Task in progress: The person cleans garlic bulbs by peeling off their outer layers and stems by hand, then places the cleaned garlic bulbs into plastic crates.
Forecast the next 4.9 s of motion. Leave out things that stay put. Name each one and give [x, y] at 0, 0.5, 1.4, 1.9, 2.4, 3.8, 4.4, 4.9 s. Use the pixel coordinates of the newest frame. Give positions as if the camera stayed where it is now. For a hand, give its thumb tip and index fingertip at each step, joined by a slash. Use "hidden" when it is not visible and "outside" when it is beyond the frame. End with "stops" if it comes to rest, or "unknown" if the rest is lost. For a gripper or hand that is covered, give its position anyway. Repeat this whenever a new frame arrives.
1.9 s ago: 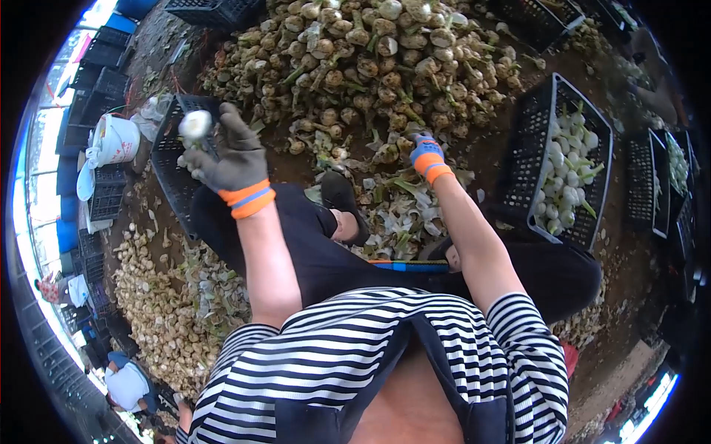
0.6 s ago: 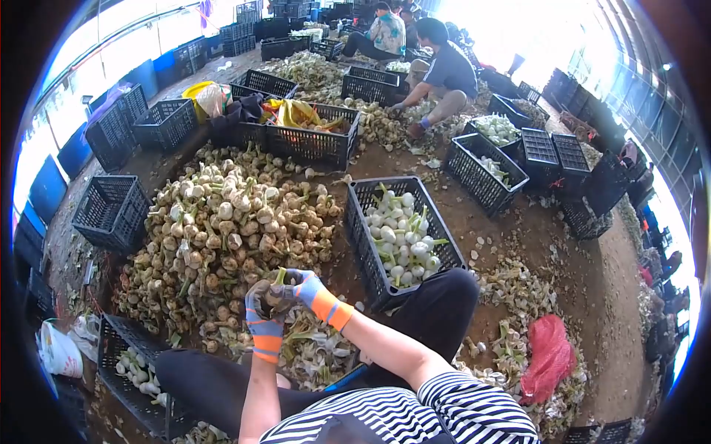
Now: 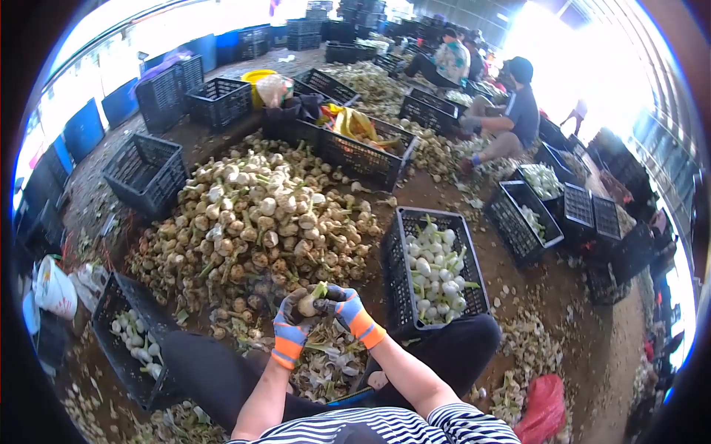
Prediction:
left hand: [319, 317]/[304, 293] [322, 311]/[315, 292] [318, 309]/[308, 293] [311, 312]/[300, 289] [310, 322]/[299, 301] [293, 314]/[283, 301] [322, 317]/[311, 303] [322, 318]/[307, 305]
right hand: [319, 305]/[315, 290] [334, 306]/[333, 295] [320, 306]/[320, 295] [342, 300]/[341, 285] [325, 307]/[321, 290] [326, 295]/[334, 281] [318, 312]/[319, 302] [321, 312]/[321, 297]

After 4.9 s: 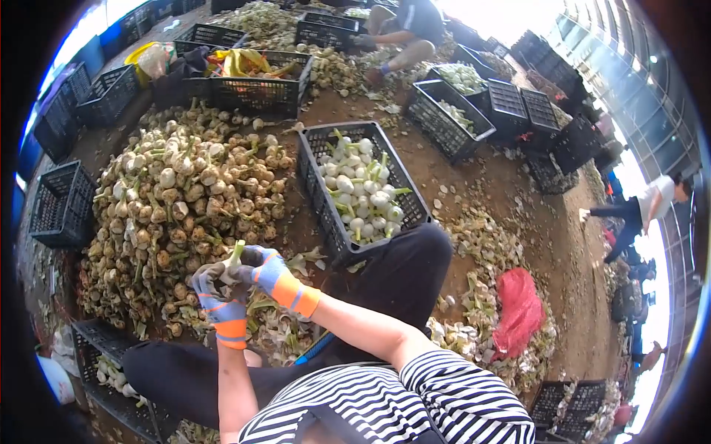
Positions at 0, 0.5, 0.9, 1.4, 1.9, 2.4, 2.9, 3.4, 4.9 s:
garlic bulb with green stem: [230, 270] [229, 268] [226, 275] [220, 273] [235, 264] [223, 289] [225, 292] [222, 287] hidden
left hand: [240, 277]/[219, 268] [243, 276]/[225, 268] [242, 279]/[220, 266] [216, 283]/[211, 265] [227, 286]/[220, 267] [229, 297]/[215, 270] [241, 297]/[218, 278] [227, 289]/[212, 282] [215, 287]/[190, 272]
right hand: [235, 271]/[230, 254] [242, 263]/[238, 251] [238, 266]/[231, 258] [241, 269]/[235, 257] [250, 255]/[246, 243] [261, 243]/[259, 234] [242, 285]/[231, 266] [237, 285]/[233, 258] [204, 264]/[202, 260]

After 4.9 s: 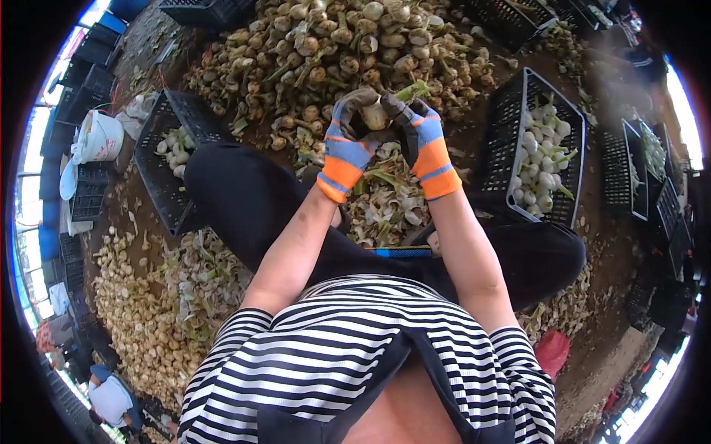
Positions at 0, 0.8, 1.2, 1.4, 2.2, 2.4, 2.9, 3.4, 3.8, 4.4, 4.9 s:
garlic bulb with green stem: [379, 112] [385, 122] [387, 131] [383, 133] [375, 128] [373, 121] [376, 125] [330, 107] hidden hidden hidden
garlic bulb with green stem: hidden hidden hidden hidden hidden hidden hidden hidden hidden [390, 107] [398, 123]
left hand: [386, 131]/[369, 97] [372, 121]/[388, 109] [400, 143]/[387, 109] [395, 152]/[384, 108] [362, 120]/[367, 105] [362, 115]/[365, 98] [381, 126]/[369, 108] [289, 103]/[310, 87] [253, 99]/[274, 88] [385, 116]/[376, 89] [406, 144]/[392, 105]
right hand: [394, 101]/[390, 96] [414, 132]/[415, 116] [433, 126]/[431, 115] [446, 127]/[453, 116] [426, 130]/[431, 120] [427, 138]/[438, 115] [403, 135]/[411, 95] [419, 156]/[428, 145] [404, 65]/[413, 68] [398, 104]/[400, 88] [413, 126]/[410, 108]

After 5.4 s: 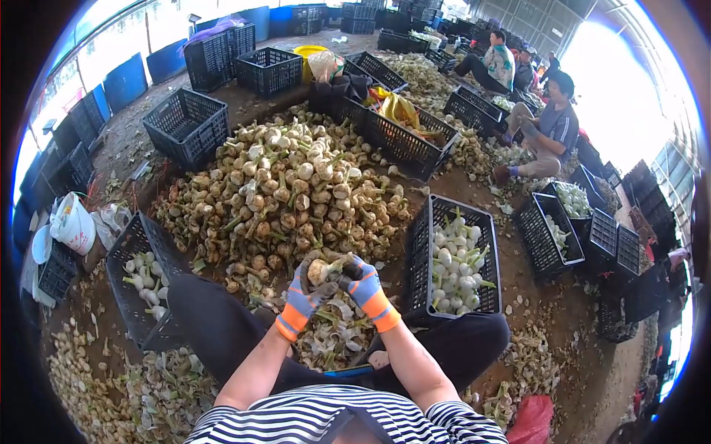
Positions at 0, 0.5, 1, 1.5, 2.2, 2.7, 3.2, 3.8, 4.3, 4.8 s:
garlic bulb with green stem: [321, 272] [319, 277] [313, 287] [306, 276] [302, 273] [311, 278] [307, 276] [275, 261] hidden hidden
left hand: [328, 281]/[321, 256] [324, 285]/[318, 265] [330, 301]/[319, 264] [310, 280]/[299, 259] [306, 279]/[300, 271] [318, 285]/[315, 276] [297, 274]/[299, 265] [251, 258]/[260, 248] [244, 253]/[248, 249] [235, 266]/[225, 262]
right hand: [336, 277]/[334, 263] [347, 269]/[345, 263] [329, 289]/[328, 274] [325, 277]/[327, 268] [323, 276]/[332, 250] [323, 279]/[331, 257] [342, 269]/[349, 250] [342, 284]/[341, 277] [324, 244]/[324, 241] [299, 288]/[294, 273]

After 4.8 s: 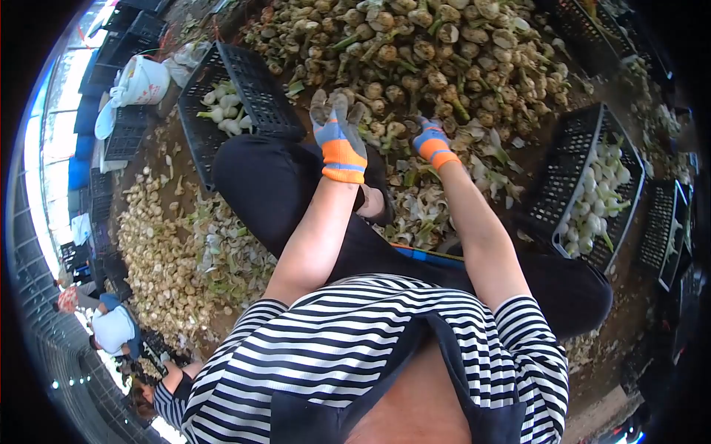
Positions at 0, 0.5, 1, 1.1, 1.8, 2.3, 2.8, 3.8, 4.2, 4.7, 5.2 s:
garlic bulb with green stem: hidden [396, 122] [442, 109] [454, 121] [471, 135] [485, 141] [484, 136] [485, 179] [474, 158] [474, 152] [472, 147]
left hand: [338, 100]/[323, 93] [372, 105]/[365, 91] [451, 129]/[432, 88] [462, 141]/[445, 101] [478, 156]/[469, 124] [486, 164]/[491, 145] [486, 155]/[479, 124] [480, 198]/[494, 161] [486, 181]/[488, 122] [472, 166]/[480, 140] [456, 132]/[472, 122]
right hand: [419, 136]/[418, 116] [405, 119]/[402, 112] [470, 124]/[466, 108] [475, 119]/[471, 108] [490, 145]/[492, 132] [500, 154]/[501, 139] [497, 154]/[502, 139] [529, 153]/[534, 144] [492, 171]/[496, 150] [493, 164]/[500, 152] [506, 155]/[513, 144]

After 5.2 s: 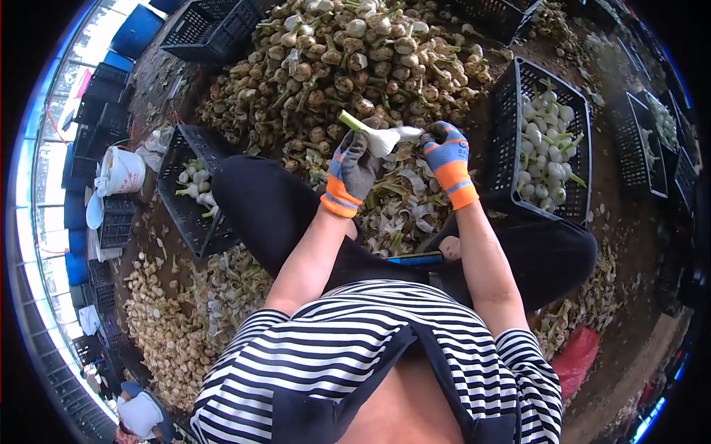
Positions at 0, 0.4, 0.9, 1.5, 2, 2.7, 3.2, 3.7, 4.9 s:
garlic bulb with green stem: [379, 141] [300, 141] hidden hidden hidden hidden hidden hidden hidden
garlic bulb with thick green stem: hidden hidden hidden [357, 117] [377, 129] [374, 125] [375, 131] [366, 144] [367, 141]
left hand: [358, 134]/[373, 122] [277, 134]/[286, 129] [263, 134]/[266, 128] [361, 138]/[342, 107] [383, 151]/[361, 120] [377, 144]/[357, 115] [370, 133]/[370, 119] [377, 167]/[366, 115] [388, 153]/[366, 128]
right hand: [427, 140]/[431, 129] [417, 157]/[425, 148] [390, 126]/[392, 119] [392, 110]/[395, 91] [392, 123]/[391, 110] [401, 129]/[399, 118] [395, 133]/[395, 119] [425, 147]/[424, 130] [389, 141]/[403, 102]

